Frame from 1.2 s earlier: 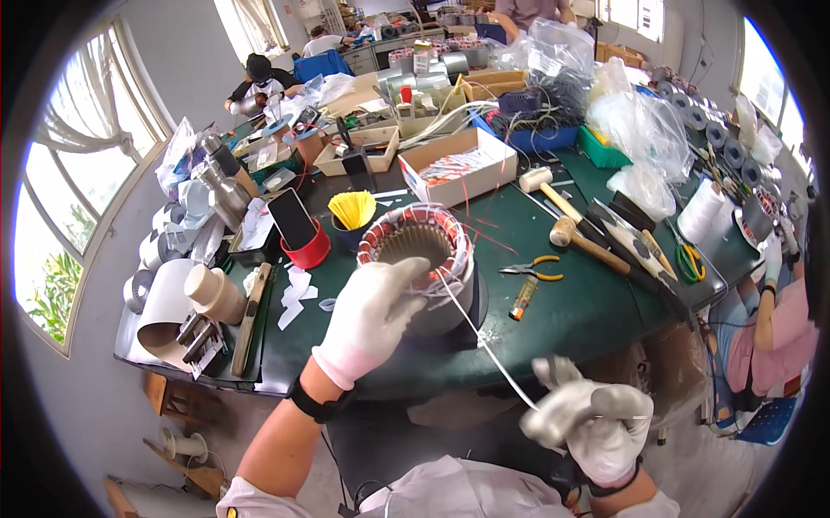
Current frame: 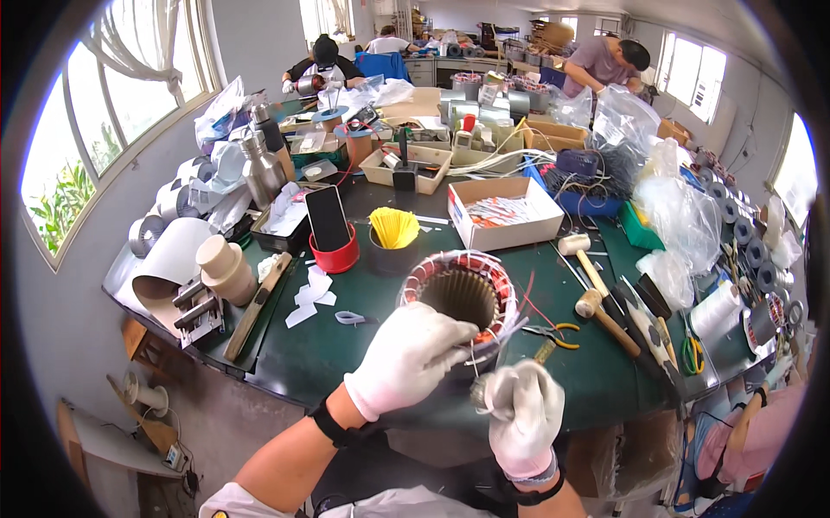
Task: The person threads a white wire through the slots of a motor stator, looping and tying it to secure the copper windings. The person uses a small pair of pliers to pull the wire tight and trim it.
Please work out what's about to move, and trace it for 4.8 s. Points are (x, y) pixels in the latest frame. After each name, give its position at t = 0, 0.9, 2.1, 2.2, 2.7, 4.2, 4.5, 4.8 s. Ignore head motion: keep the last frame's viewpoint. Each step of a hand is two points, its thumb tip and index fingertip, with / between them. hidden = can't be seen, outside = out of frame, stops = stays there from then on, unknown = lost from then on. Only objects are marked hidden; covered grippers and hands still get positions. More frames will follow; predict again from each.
white lacing cord: (473, 363) (553, 308) (449, 415) (454, 380) (459, 393) (461, 387) stops
left hand: (460, 351)/(470, 332) (487, 416)/(511, 388) (428, 348)/(437, 327) (424, 346)/(434, 325) (427, 348)/(438, 326) stops
right hand: (521, 372)/(496, 396) (603, 320)/(589, 360) (482, 440)/(488, 415) (497, 413)/(494, 395) (495, 357)/(492, 344) (498, 353)/(493, 341) (503, 357)/(497, 346) (500, 359)/(496, 349)

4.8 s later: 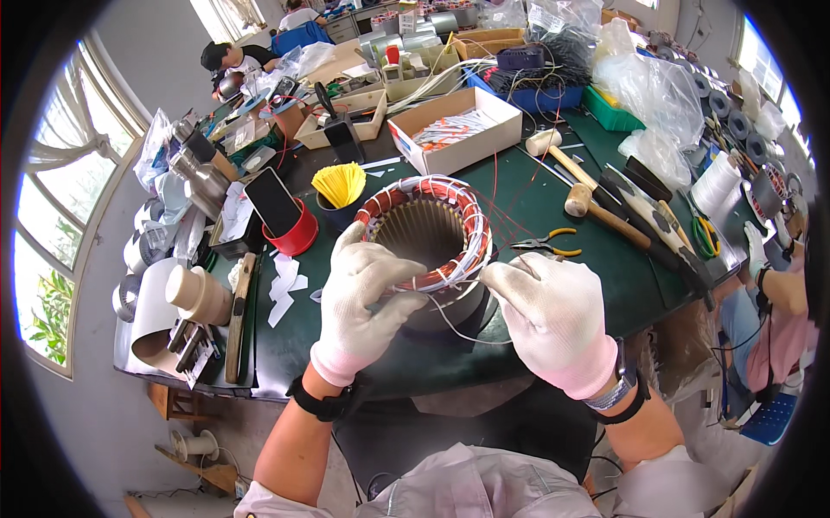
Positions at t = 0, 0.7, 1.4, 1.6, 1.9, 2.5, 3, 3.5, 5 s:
white lacing cord: (467, 337) (475, 326) (478, 327) (478, 325) (475, 327) (460, 333) (446, 328) (416, 287) (479, 340)
left hand: (418, 305)/(416, 272) (416, 302)/(420, 272) (416, 301)/(418, 275) (414, 301)/(417, 273) (416, 300)/(418, 271) (416, 297)/(417, 273) (419, 296)/(419, 271) (416, 294)/(419, 271) (406, 290)/(410, 272)
right hand: (503, 292)/(493, 282) (500, 267)/(484, 260) (507, 261)/(500, 260) (501, 258)/(493, 251) (487, 258)/(484, 246) (484, 258)/(485, 246) (474, 321)/(462, 281) (439, 330)/(436, 317) (494, 391)/(466, 398)

